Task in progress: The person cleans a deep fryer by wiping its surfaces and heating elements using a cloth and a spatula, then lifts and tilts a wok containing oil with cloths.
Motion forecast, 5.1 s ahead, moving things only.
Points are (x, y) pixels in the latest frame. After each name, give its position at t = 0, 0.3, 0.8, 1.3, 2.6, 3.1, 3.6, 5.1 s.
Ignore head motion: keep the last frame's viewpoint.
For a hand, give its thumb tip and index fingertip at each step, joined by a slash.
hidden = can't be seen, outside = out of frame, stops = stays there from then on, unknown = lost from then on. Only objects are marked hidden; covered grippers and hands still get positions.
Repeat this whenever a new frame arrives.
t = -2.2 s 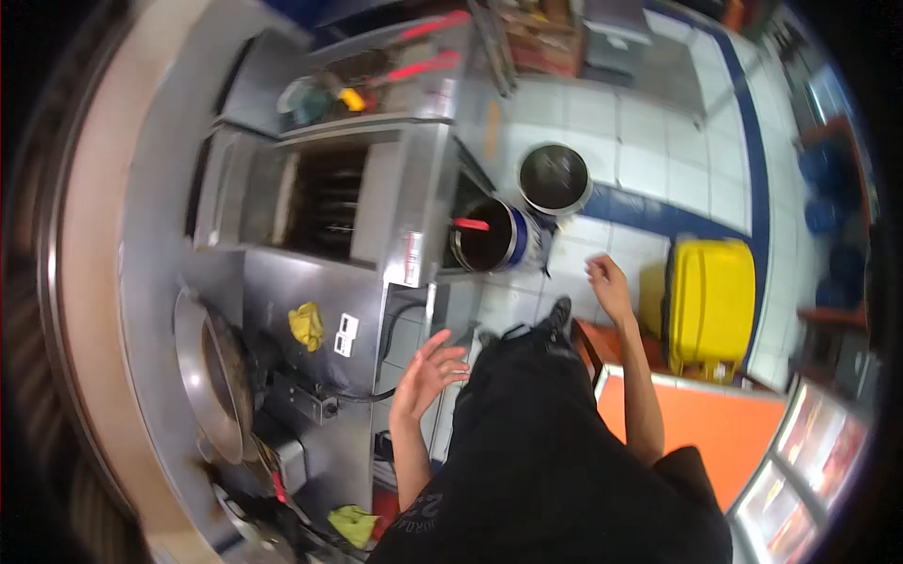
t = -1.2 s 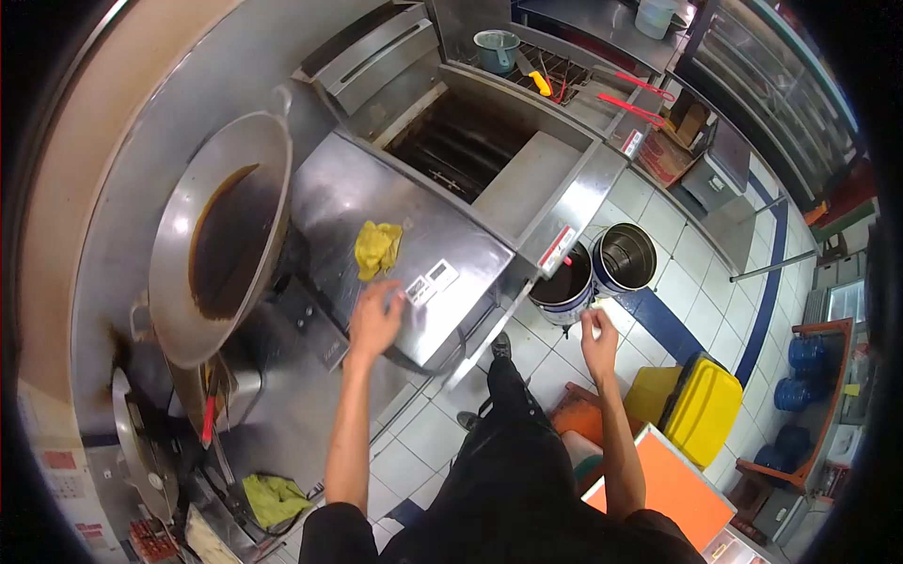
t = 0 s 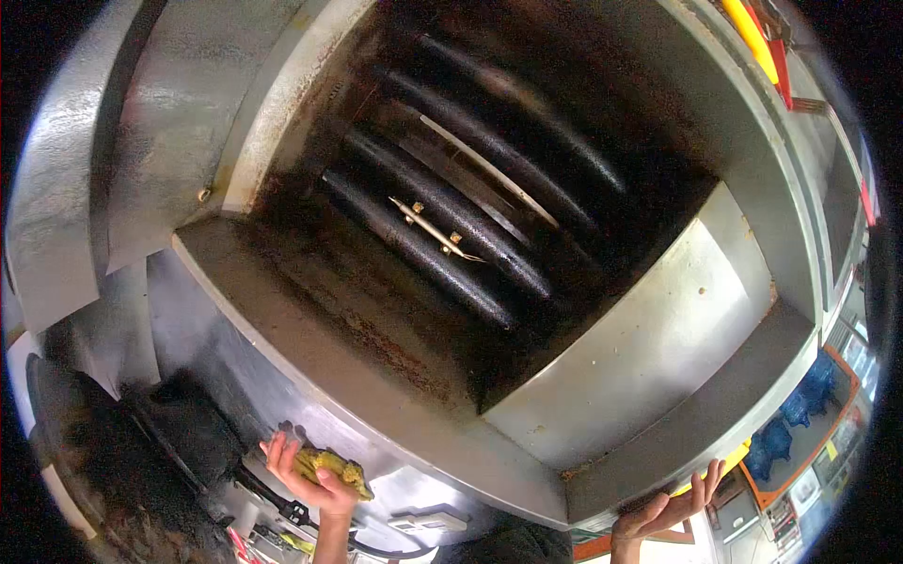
yellow cloth: (333, 471) (334, 471) (338, 459) (323, 420) (373, 549) (272, 468) (292, 441) (292, 441)
left hand: (322, 468)/(293, 443) (321, 468)/(296, 445) (318, 477)/(289, 447) (350, 521)/(328, 509) outside outside outside (521, 520)/(520, 512)
right hand: (667, 495)/(699, 471) (669, 501)/(698, 479) (671, 511)/(696, 489) outside outside outside (586, 554)/(586, 547) (688, 489)/(681, 492)

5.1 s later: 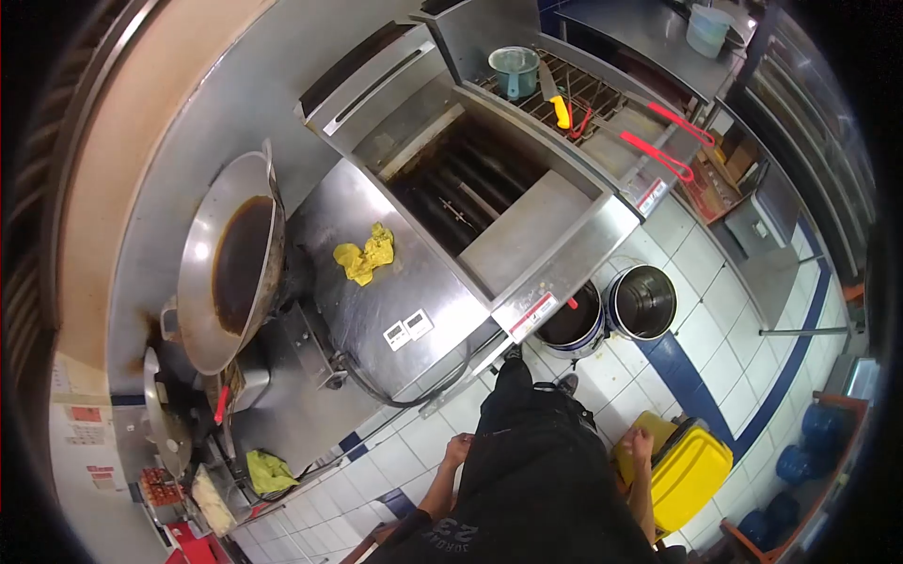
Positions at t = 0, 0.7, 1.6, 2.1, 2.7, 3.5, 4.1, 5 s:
left hand: (475, 436)/(476, 436) (457, 432)/(461, 437) (455, 424)/(458, 430) (456, 418)/(457, 421) (582, 348)/(581, 348) (571, 297)/(554, 299) (570, 300)/(562, 305) (580, 338)/(580, 326)
right hand: (635, 427)/(630, 433) (586, 461)/(580, 463) (583, 443)/(574, 454) (590, 421)/(592, 427) (599, 417)/(594, 417) (575, 429)/(570, 428) stops

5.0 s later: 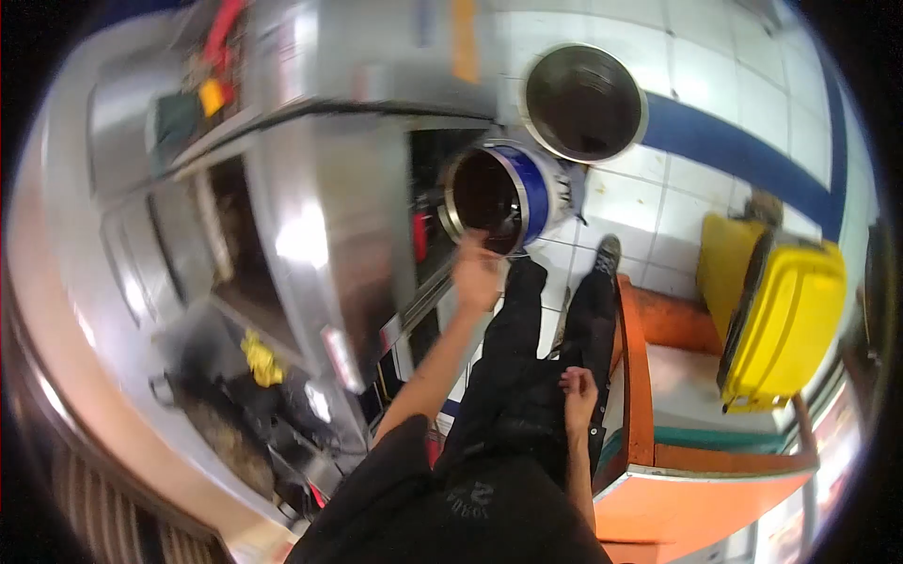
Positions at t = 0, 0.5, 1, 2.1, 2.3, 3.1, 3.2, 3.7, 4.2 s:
yellow cloth: (261, 358) (259, 350) (301, 371) (492, 439) (513, 356) (359, 517) (356, 488) (351, 470) (404, 518)
left hand: (493, 261)/(482, 244) (240, 376)/(222, 372) (226, 438)/(243, 416) (271, 525)/(319, 499) (337, 441)/(339, 378) (295, 554)/(286, 538) (290, 550)/(294, 537) (343, 560)/(344, 550) (383, 496)/(383, 502)
right hand: (572, 372)/(567, 373) (636, 385)/(630, 378) (301, 493)/(280, 463) outside (623, 513)/(655, 454) outside/(315, 563) (291, 561)/(306, 524) (330, 501)/(330, 482) (384, 539)/(384, 503)

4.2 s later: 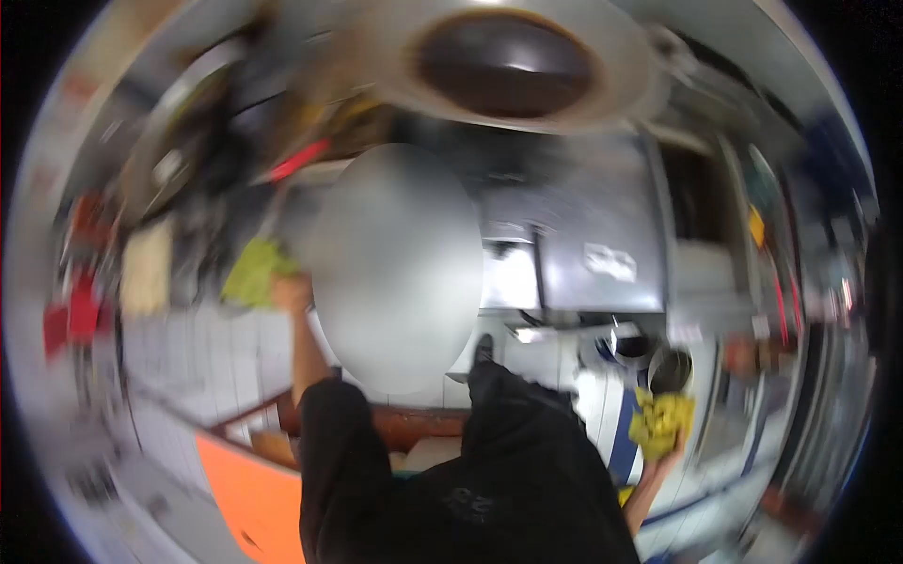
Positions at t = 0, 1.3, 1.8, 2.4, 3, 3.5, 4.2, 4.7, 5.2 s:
yellow cloth: (660, 422) (627, 392) (628, 375) (644, 370) (651, 347) (654, 345) (654, 352) (652, 372) (660, 412)
green cloth: (258, 272) (573, 425) (569, 412) (586, 408) (584, 407) (581, 404) (581, 403) (585, 405) (589, 393)
blue and white metal bucket: (632, 343) (632, 343) (632, 343) (640, 337) (650, 339) (653, 343) (658, 348) (660, 367) (672, 395)
left hand: (302, 271)/(283, 271) (607, 417)/(598, 412) (600, 400)/(589, 398) (615, 402)/(602, 400) (614, 398)/(604, 397) (610, 394)/(601, 394) (612, 395)/(601, 393) (616, 398)/(603, 397) (619, 387)/(605, 384)
right hand: (683, 427)/(673, 406) (631, 394)/(629, 394) (637, 377)/(628, 374) (652, 371)/(645, 367) (660, 351)/(651, 343) (662, 349)/(653, 340) (662, 355)/(652, 349) (660, 372)/(648, 371) (668, 411)/(659, 406)

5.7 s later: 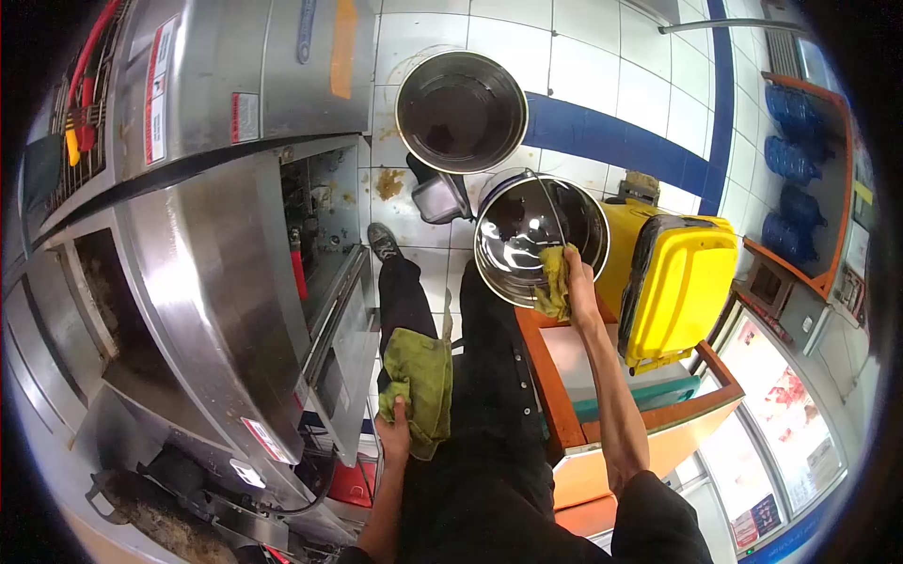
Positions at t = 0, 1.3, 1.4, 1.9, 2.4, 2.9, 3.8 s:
yellow cloth: (553, 281) (574, 234) (576, 234) (580, 239) (594, 256) (574, 422) outside
green cloth: (418, 388) (444, 390) (444, 390) (450, 389) (445, 415) (429, 457) outside
blue and white metal bucket: (540, 240) (550, 208) (554, 207) (560, 209) stops
left hand: (397, 399)/(394, 396) (422, 399)/(414, 395) (425, 400)/(419, 397) (427, 397)/(419, 393) (425, 412)/(411, 409) (412, 434)/(400, 422) outside
right hand: (569, 250)/(549, 261) (590, 204)/(578, 224) (593, 204)/(580, 224) (596, 212)/(588, 229) (622, 244)/(608, 251) (611, 403)/(584, 399) outside/(403, 563)

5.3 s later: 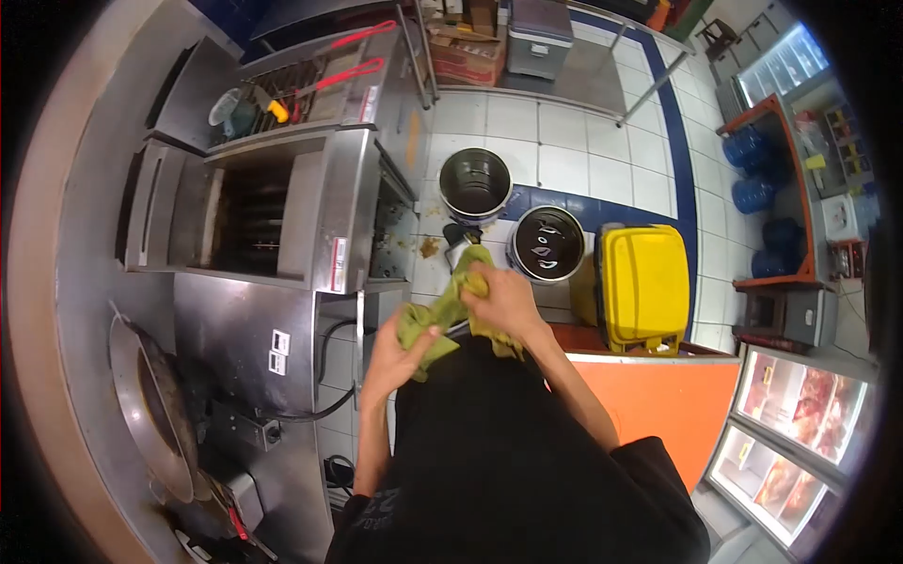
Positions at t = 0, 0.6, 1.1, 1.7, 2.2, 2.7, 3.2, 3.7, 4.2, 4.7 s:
yellow cloth: (490, 319) (437, 320) (392, 346) (415, 333) (444, 329) (389, 265) (385, 272) (468, 310) (311, 485) (274, 531)
green cloth: (435, 316) (400, 301) (370, 315) (231, 377) (245, 373) stops
left hand: (440, 328)/(431, 310) (384, 323)/(399, 301) (356, 326)/(360, 310) (223, 381)/(208, 375) (320, 333)/(323, 326) (384, 438)/(388, 441) (397, 444)/(399, 444) (406, 438)/(407, 437) (312, 495)/(298, 489) (288, 521)/(274, 514)
right hand: (464, 300)/(470, 283) (414, 281)/(421, 281) (356, 320)/(357, 315) (406, 294)/(416, 296) (449, 309)/(458, 298) (392, 251)/(395, 250) (380, 258)/(376, 262) (463, 297)/(457, 301) (298, 478)/(293, 477) (266, 436)/(264, 433)

